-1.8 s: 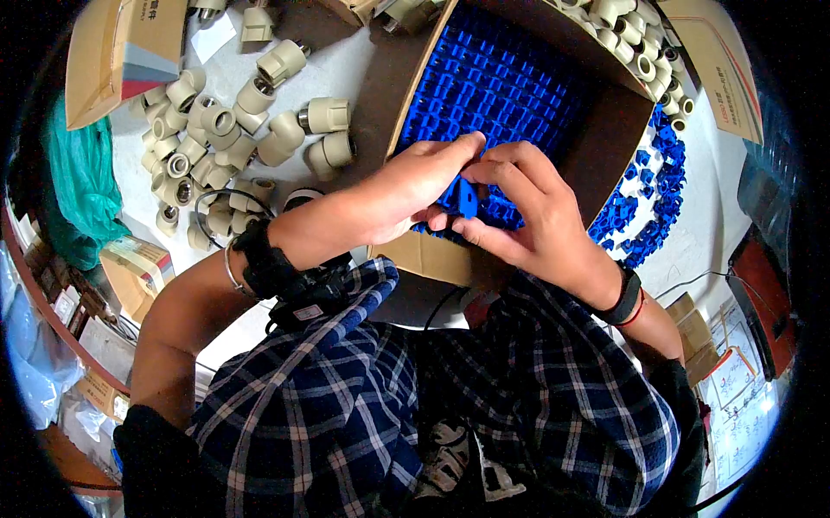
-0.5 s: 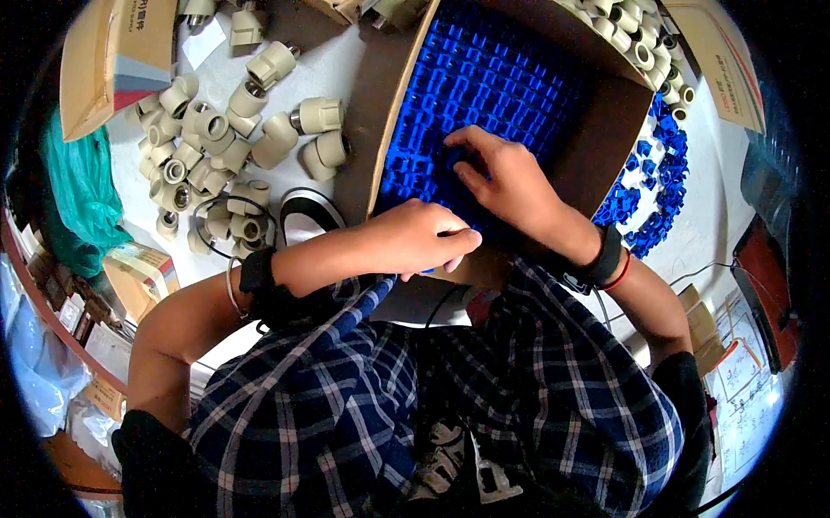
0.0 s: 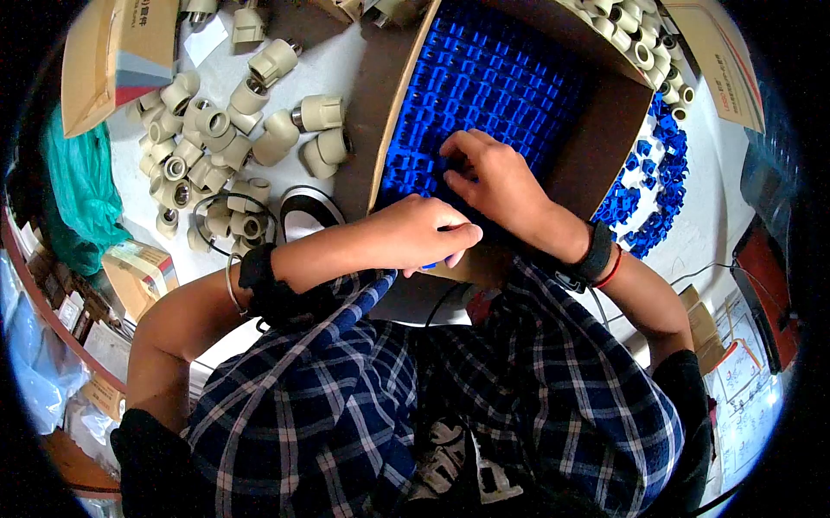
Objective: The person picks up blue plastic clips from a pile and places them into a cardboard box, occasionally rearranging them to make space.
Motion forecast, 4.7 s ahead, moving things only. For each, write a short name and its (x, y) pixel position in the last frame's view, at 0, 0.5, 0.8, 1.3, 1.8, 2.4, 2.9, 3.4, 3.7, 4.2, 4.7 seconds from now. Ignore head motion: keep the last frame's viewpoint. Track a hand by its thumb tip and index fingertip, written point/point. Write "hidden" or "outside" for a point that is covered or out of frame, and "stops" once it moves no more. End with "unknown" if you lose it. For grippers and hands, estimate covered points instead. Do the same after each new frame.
handful of blue plastic clips: (429, 265) (431, 264) (440, 247) (447, 192) (447, 194) (442, 188) (446, 188) (439, 254) (447, 215) (439, 239) (434, 260)
left hand: (479, 231)/(447, 258) (480, 230)/(449, 255) (479, 211)/(457, 245) (454, 139)/(478, 162) (459, 148)/(480, 160) (463, 159)/(478, 150) (460, 164)/(470, 154) (466, 240)/(460, 253) (464, 196)/(474, 207) (459, 221)/(458, 244) (457, 244)/(445, 266)
right hand: (453, 171)/(450, 151) (450, 173)/(447, 155) (474, 155)/(477, 141) (465, 204)/(469, 158) (488, 184)/(481, 177) (483, 182)/(491, 171) (495, 166)/(492, 141) (495, 173)/(480, 150) (492, 178)/(477, 154) (492, 177)/(477, 153) (483, 183)/(470, 160)

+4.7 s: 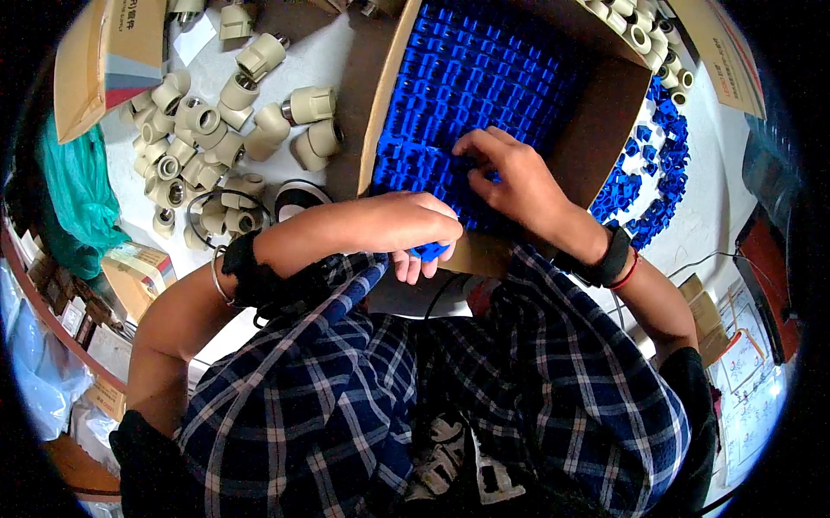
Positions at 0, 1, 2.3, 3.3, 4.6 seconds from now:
handful of blue plastic clips: (429, 250) (437, 182) (434, 189) (434, 236) (440, 216)
blue plastic clip: hidden (453, 174) (466, 154) (490, 159) hidden
left hand: (452, 233)/(441, 256) (451, 141)/(464, 164) (455, 147)/(467, 159) (464, 215)/(458, 229) (467, 191)/(462, 214)
right hand: (478, 170)/(464, 147) (483, 143)/(478, 124) (481, 156)/(468, 134) (490, 167)/(488, 146) (493, 160)/(484, 150)

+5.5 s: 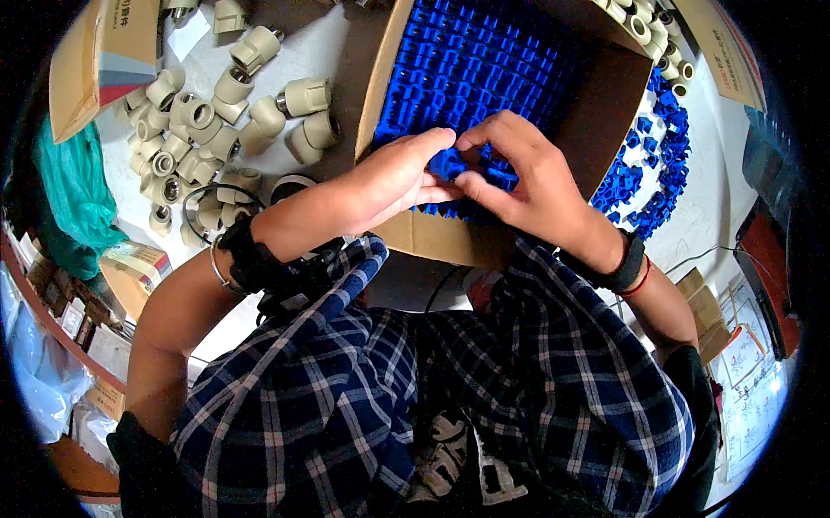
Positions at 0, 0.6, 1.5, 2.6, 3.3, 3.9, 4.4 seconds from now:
handful of blue plastic clips: (446, 166) (443, 178) (446, 197) (450, 188) (450, 197) (449, 195) (452, 180)
blue plastic clip: hidden hidden (459, 158) (484, 161) (504, 161) (502, 162) hidden
left hand: (449, 129)/(472, 141) (456, 127)/(473, 162) (451, 119)/(455, 193) (468, 153)/(459, 198) (472, 171)/(459, 202) (472, 169)/(457, 200) (461, 145)/(462, 182)
right hand: (468, 181)/(467, 144) (451, 188)/(455, 151) (469, 157)/(458, 142) (496, 164)/(491, 146) (508, 165)/(505, 144) (503, 168)/(504, 149) (496, 169)/(490, 137)

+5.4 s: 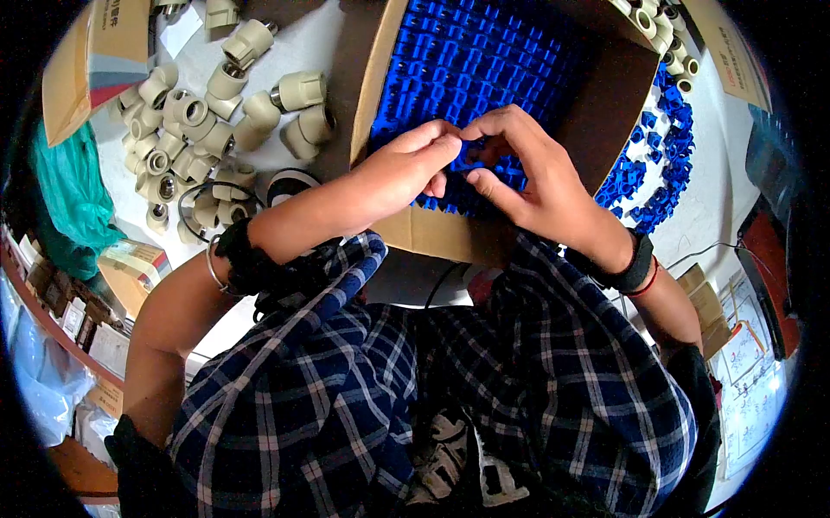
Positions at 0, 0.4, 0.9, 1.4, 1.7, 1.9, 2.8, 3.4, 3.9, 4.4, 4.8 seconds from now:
handful of blue plastic clips: (463, 157) (457, 178) hidden hidden hidden hidden hidden hidden hidden hidden hidden
left hand: (462, 133)/(468, 146) (462, 141)/(473, 172) (460, 146)/(481, 159) (459, 154)/(481, 163) (461, 152)/(479, 164) (461, 153)/(478, 168) (484, 215)/(515, 182) (478, 211)/(523, 189) (489, 209)/(526, 179) (503, 192)/(530, 160) (527, 158)/(549, 138)
right hand: (476, 171)/(472, 138) (479, 181)/(475, 157) (540, 159)/(541, 147) (523, 175)/(530, 160) (526, 168)/(526, 151) (525, 165)/(519, 141) (602, 154)/(641, 131) (597, 160)/(619, 136) (603, 152)/(616, 138) (608, 146)/(612, 138) (646, 139)/(643, 131)

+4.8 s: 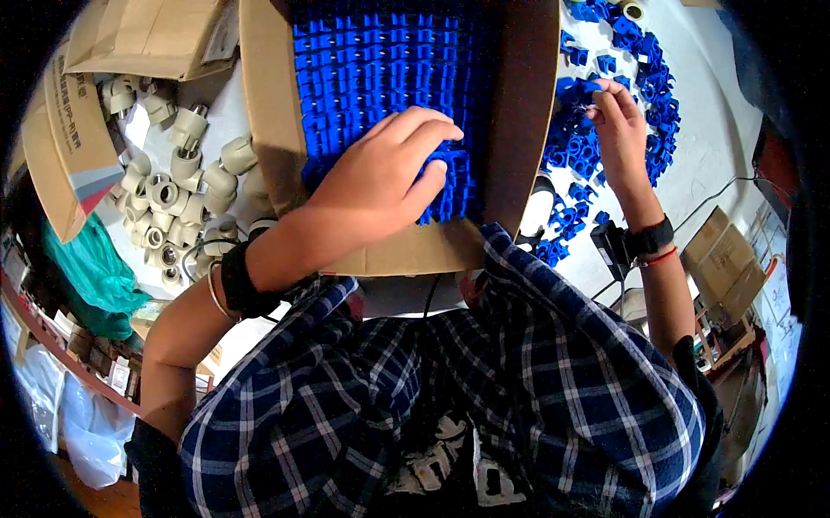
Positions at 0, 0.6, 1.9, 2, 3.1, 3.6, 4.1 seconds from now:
blue plastic clip: (587, 101) (468, 172) (432, 184) (436, 171) (311, 145) (305, 154) hidden
left hand: (438, 159)/(458, 130) (454, 116)/(488, 155) (414, 130)/(438, 167) (420, 138)/(441, 174) (400, 192)/(393, 198) (398, 201)/(389, 207) (336, 138)/(373, 189)
right hand: (601, 86)/(596, 79) (488, 180)/(482, 146) (432, 190)/(431, 158) (431, 176)/(428, 145) (314, 152)/(310, 132) (305, 158)/(307, 135) (363, 177)/(339, 159)

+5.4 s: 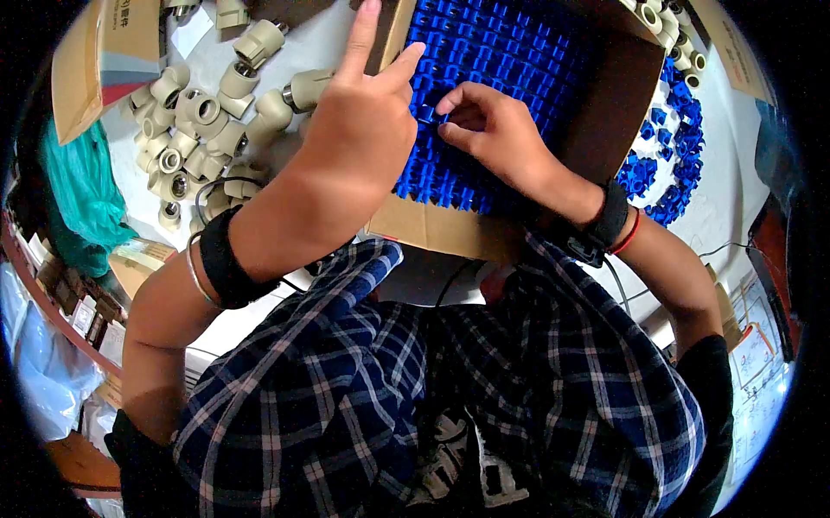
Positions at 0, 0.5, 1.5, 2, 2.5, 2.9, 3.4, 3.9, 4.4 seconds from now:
left hand: (392, 107)/(396, 84) (395, 110)/(389, 101) (409, 97)/(404, 95) (415, 100)/(413, 100) (433, 160)/(445, 138) (456, 211)/(475, 199) (450, 203)/(471, 190) (460, 197)/(482, 189) (470, 205)/(485, 199)
right hand: (442, 126)/(445, 109) (442, 128)/(442, 116) (670, 66)/(681, 47) (615, 96)/(633, 64) (605, 108)/(610, 78) (610, 127)/(615, 103) (590, 137)/(589, 107) (599, 127)/(601, 108) (597, 134)/(599, 117)

